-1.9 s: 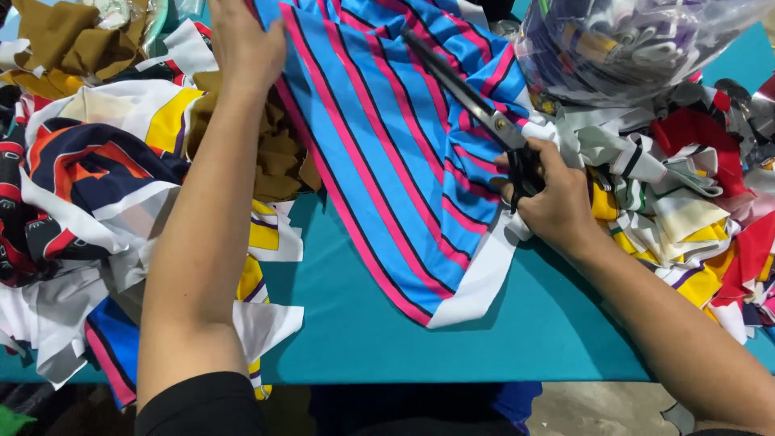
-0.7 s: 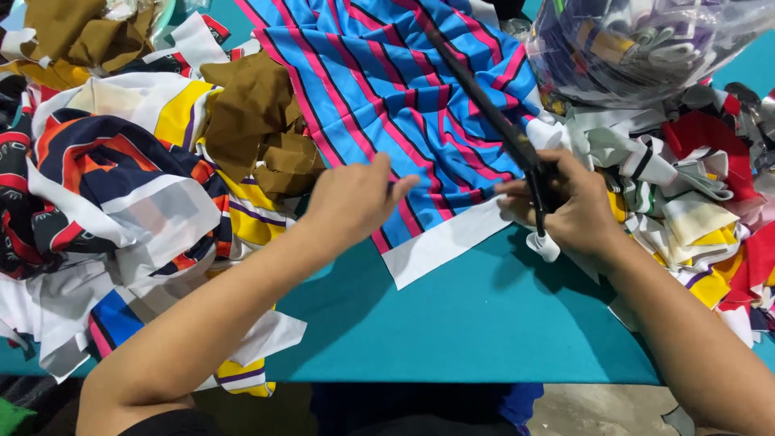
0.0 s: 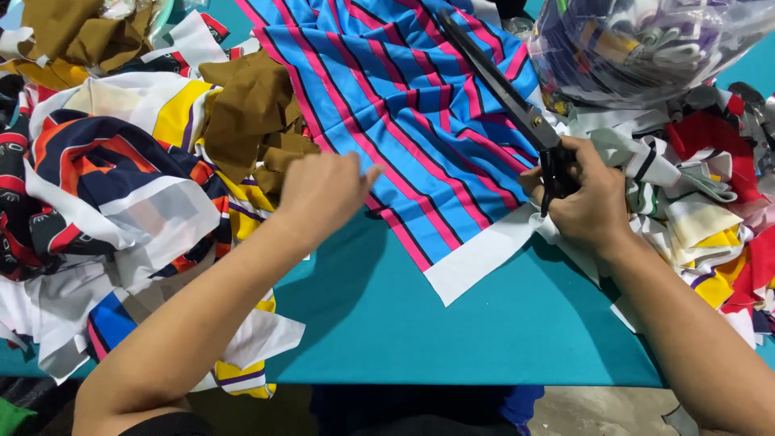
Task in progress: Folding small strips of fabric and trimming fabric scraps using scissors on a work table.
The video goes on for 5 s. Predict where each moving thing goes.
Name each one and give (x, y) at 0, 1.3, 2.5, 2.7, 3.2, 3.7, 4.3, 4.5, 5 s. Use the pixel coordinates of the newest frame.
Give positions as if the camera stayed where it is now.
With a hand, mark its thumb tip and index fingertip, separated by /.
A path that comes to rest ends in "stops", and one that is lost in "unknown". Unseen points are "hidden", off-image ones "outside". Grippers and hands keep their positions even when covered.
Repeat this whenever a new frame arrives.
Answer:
large black scissors: (533, 121) (500, 143) (457, 92) (428, 77) (485, 121) (506, 110) (525, 99) (514, 106) (491, 150)
blue fabric with pink and black stripes: (412, 121) (405, 82) (392, 80) (388, 76) (385, 61) (395, 70) stops
left hand: (383, 176)/(347, 187) (403, 129)/(396, 134) (425, 175)/(445, 174) (425, 174)/(430, 146) (454, 100)/(447, 76) (446, 122)/(442, 95) (442, 181)/(461, 162) (434, 166)/(454, 163) (429, 149)/(450, 140)
right hand: (524, 178)/(542, 140) (495, 206)/(505, 155) (486, 147)/(498, 84) (441, 166)/(449, 115) (476, 193)/(494, 155) (486, 181)/(513, 142) (505, 182)/(527, 137) (514, 199)/(513, 167) (541, 234)/(487, 189)

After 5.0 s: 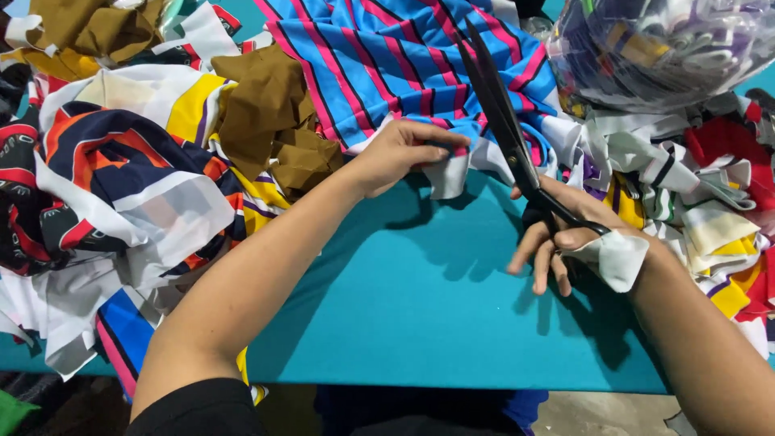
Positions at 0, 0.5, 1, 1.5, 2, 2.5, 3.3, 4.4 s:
large black scissors: (513, 155) (512, 196) (482, 203) (471, 204) (471, 207) stops
left hand: (447, 151)/(469, 143) (412, 102)/(405, 69) (422, 119)/(409, 70) (437, 138)/(429, 78) (442, 144)/(430, 72) (444, 149)/(434, 73) (447, 153)/(437, 84) (449, 154)/(436, 82)
right hand: (565, 242)/(507, 195) (598, 236)/(522, 207) (546, 244)/(477, 213) (505, 262)/(462, 226) (484, 266)/(460, 236) (486, 262)/(463, 241) (483, 272)/(465, 247) (483, 273)/(465, 245)

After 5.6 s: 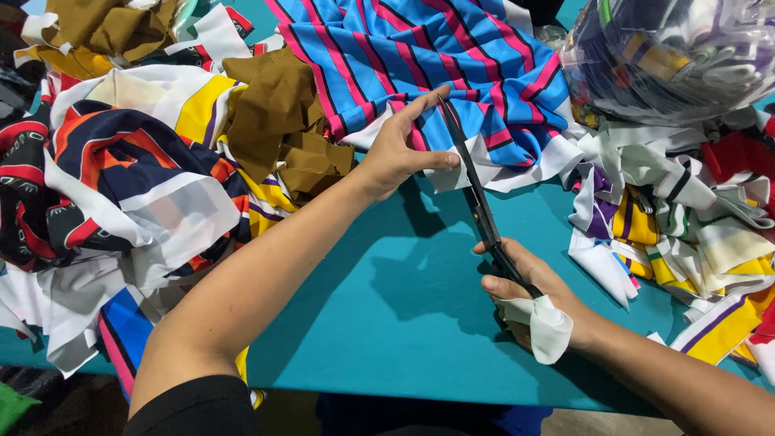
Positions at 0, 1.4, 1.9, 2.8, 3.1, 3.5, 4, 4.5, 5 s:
left hand: (457, 158)/(448, 90) (456, 156)/(451, 88) (444, 134)/(447, 92) (458, 155)/(451, 85) (457, 157)/(451, 86) (456, 158)/(450, 85) (440, 116)/(442, 78) (454, 156)/(452, 83) (461, 156)/(447, 78)

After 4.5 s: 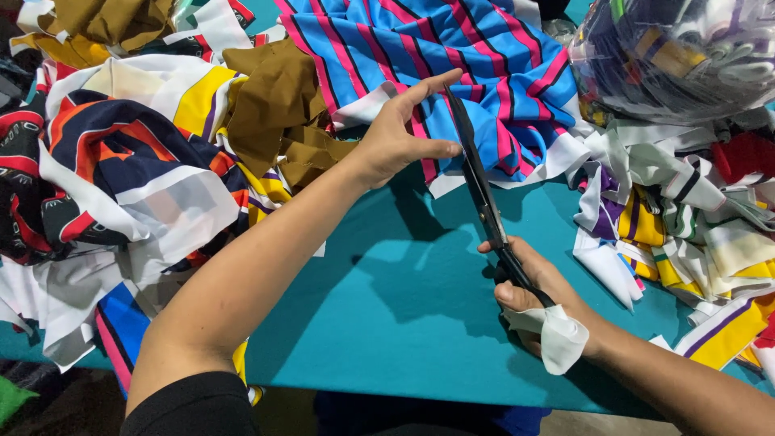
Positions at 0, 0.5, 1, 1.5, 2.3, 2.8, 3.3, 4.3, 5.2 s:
left hand: (460, 152)/(459, 77) (467, 153)/(453, 72) (466, 154)/(452, 70) (439, 97)/(455, 78) (448, 128)/(455, 79) (460, 148)/(453, 71) (467, 158)/(454, 72) (456, 140)/(453, 66) (465, 148)/(459, 68)

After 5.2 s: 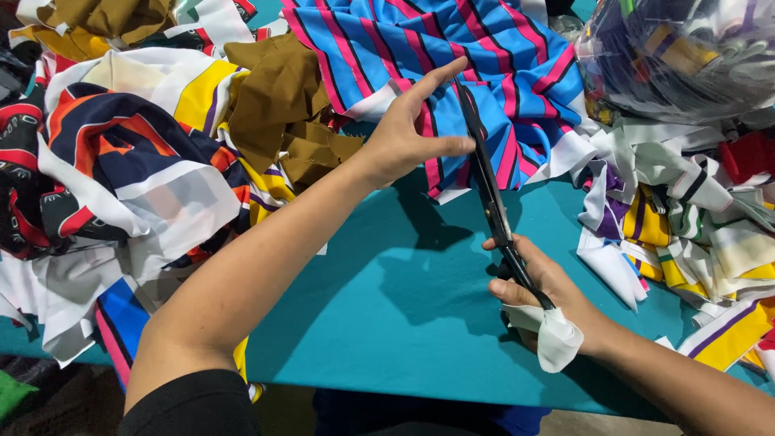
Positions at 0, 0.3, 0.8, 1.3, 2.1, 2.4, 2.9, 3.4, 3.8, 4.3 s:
left hand: (470, 147)/(464, 64) (449, 83)/(457, 68) (466, 143)/(460, 55) (472, 149)/(458, 56) (467, 138)/(463, 54) (468, 140)/(461, 56) (457, 135)/(464, 61) (461, 139)/(462, 60) (433, 80)/(451, 65) (460, 137)/(462, 64)
right hand: (491, 286)/(482, 253) (492, 290)/(480, 255) (504, 290)/(482, 253) (496, 288)/(482, 252) (505, 292)/(483, 254) (499, 289)/(483, 254) (505, 294)/(483, 256) (496, 292)/(480, 256) (494, 286)/(481, 253) (507, 290)/(483, 252)

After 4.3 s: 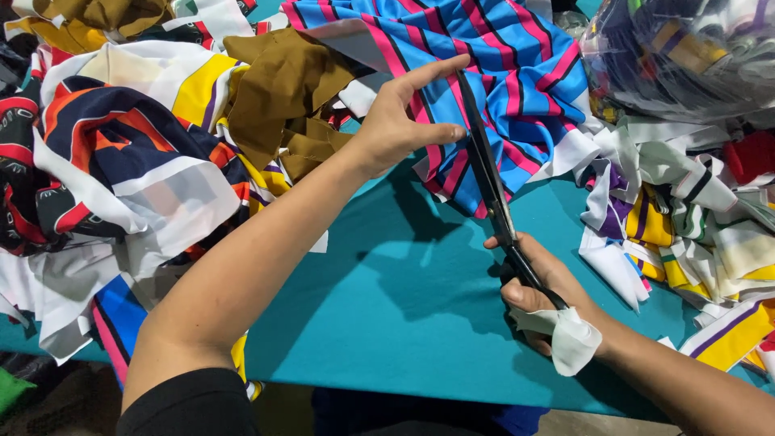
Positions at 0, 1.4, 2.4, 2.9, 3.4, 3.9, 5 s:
left hand: (463, 135)/(466, 61) (459, 115)/(465, 64) (441, 74)/(454, 66) (464, 117)/(466, 68) (474, 139)/(466, 61) (478, 148)/(466, 59) (472, 140)/(473, 62)
right hand: (509, 289)/(485, 251) (493, 292)/(483, 254) (496, 287)/(482, 253) (504, 288)/(484, 250) (507, 288)/(486, 248) (497, 285)/(486, 249) (499, 290)/(485, 253)

